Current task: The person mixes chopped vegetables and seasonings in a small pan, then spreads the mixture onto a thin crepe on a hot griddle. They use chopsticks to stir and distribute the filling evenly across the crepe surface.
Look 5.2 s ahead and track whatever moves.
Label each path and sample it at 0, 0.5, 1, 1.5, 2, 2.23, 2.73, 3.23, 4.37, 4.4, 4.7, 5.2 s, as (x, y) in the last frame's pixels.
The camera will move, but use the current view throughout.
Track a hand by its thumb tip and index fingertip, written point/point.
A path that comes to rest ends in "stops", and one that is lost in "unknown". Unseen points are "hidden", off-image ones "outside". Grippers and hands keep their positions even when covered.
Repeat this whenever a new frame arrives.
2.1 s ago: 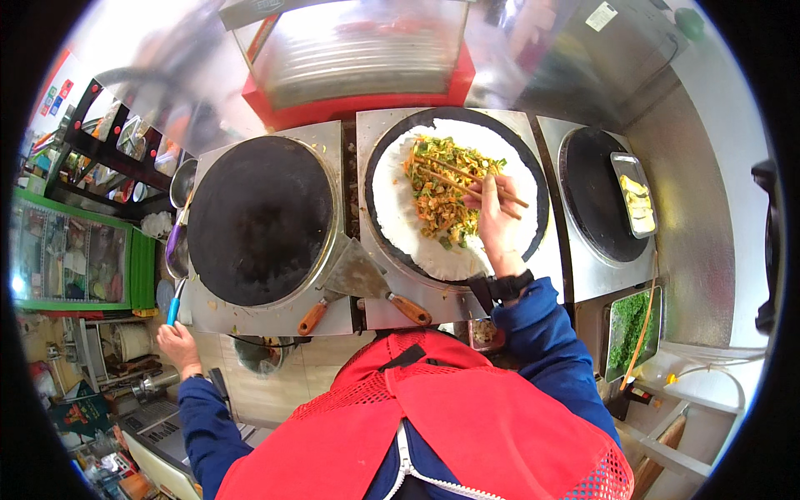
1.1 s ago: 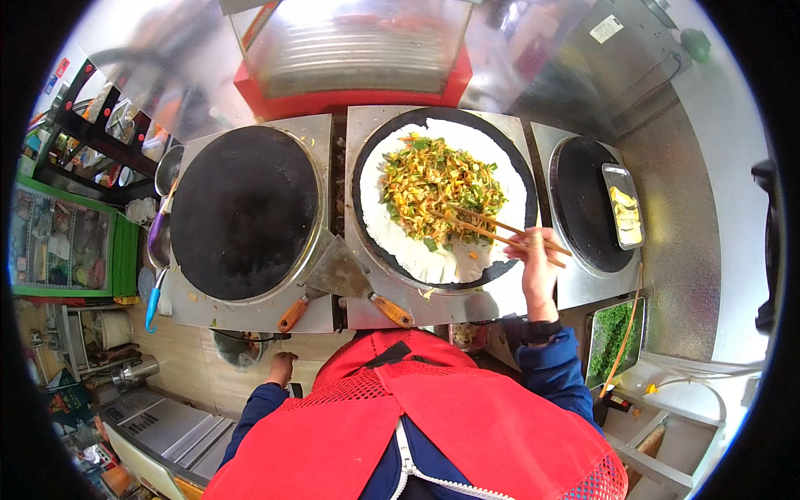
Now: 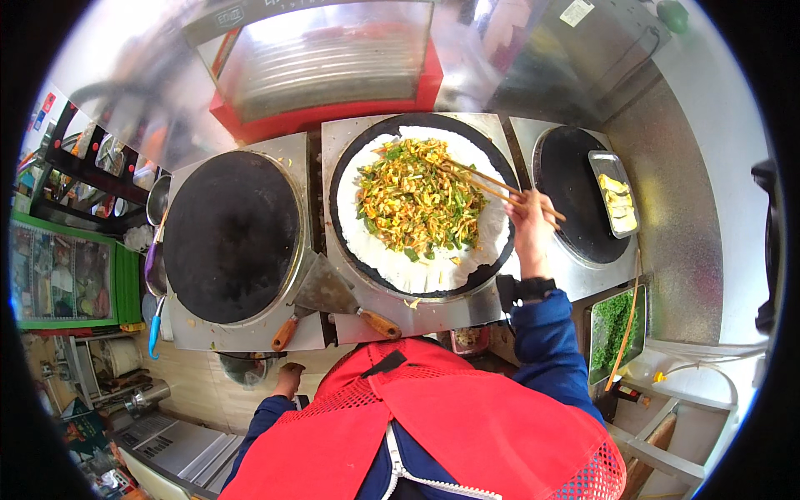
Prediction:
pair of wooden chopsticks: (504, 192) (508, 184) (522, 219) (520, 256) (510, 239) (471, 200) (452, 185) (467, 202) (471, 242) (470, 238) (445, 206) (471, 249)
right hand: (536, 192)/(527, 195) (536, 185)/(529, 189) (551, 224)/(543, 224) (552, 258)/(545, 259) (533, 230)/(524, 234) (493, 194)/(486, 200) (478, 177)/(472, 183) (488, 188)/(482, 195) (489, 228)/(483, 233) (492, 227)/(486, 232) (476, 201)/(471, 204) (496, 248)/(488, 249)

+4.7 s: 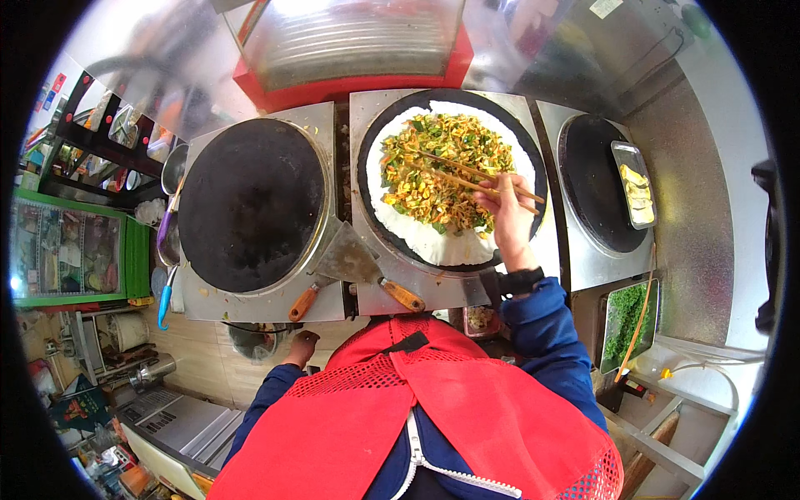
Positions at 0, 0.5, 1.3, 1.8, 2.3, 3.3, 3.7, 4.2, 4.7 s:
pair of wooden chopsticks: (475, 180) (498, 225) (507, 248) (542, 236) (539, 173) (552, 244) (542, 212) (543, 194) (537, 184)
right hand: (506, 177)/(500, 180) (523, 225)/(514, 226) (535, 245)/(525, 248) (572, 236)/(563, 236) (563, 174)/(556, 175) (578, 251)/(571, 251) (569, 219)/(561, 219) (569, 202)/(560, 202) (563, 187)/(555, 189)

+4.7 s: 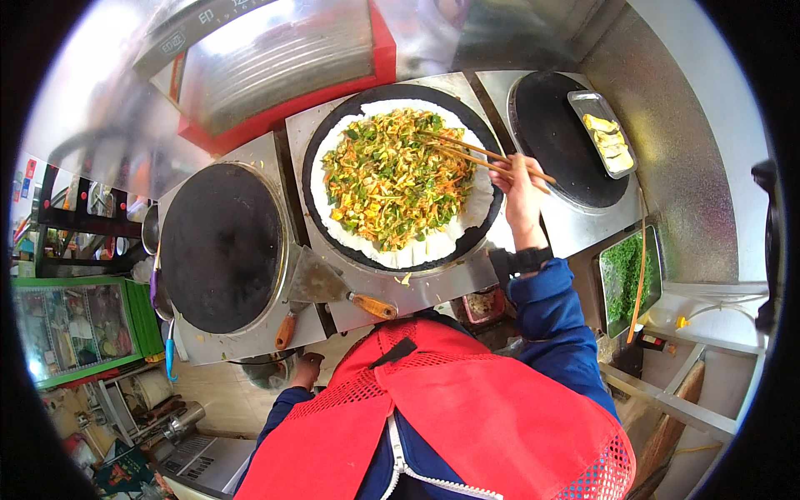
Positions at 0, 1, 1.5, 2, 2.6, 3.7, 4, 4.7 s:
pair of wooden chopsticks: (490, 159) (520, 226) (514, 230) (468, 163) (434, 144) (457, 176) (496, 177) (478, 159)
right hand: (518, 155)/(511, 160) (553, 225)/(543, 226) (534, 212)/(528, 217) (489, 152)/(482, 157) (453, 141)/(450, 144) (493, 171)/(483, 174) (528, 177)/(519, 179) (501, 151)/(493, 154)

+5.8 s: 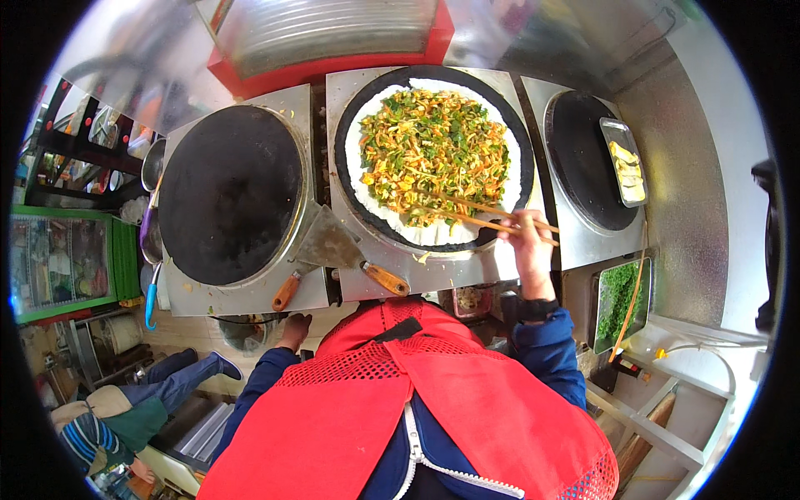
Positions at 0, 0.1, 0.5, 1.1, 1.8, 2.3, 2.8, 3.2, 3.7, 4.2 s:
pair of wooden chopsticks: (498, 219) (520, 229) (529, 191) (501, 176) (146, 203) hidden hidden hidden hidden hidden
plain thin golden crepe: hidden hidden hidden hidden hidden (526, 428) (526, 428) (527, 430) (522, 447) (535, 386)
left hand: (307, 323)/(307, 319) (307, 330)/(306, 328) (311, 320)/(307, 326) (301, 333)/(298, 339) (288, 394)/(285, 396) (259, 342)/(258, 337) (313, 311)/(300, 315) (329, 331)/(315, 336) (332, 329)/(319, 334) (389, 359)/(402, 324)
right hand: (526, 212)/(518, 214) (549, 222)/(542, 224) (554, 184)/(543, 185) (527, 175)/(521, 175) (157, 245)/(165, 241) (335, 296)/(338, 283) (468, 437)/(483, 437) (472, 449)/(488, 445) (544, 473)/(543, 473) (618, 441)/(623, 445)

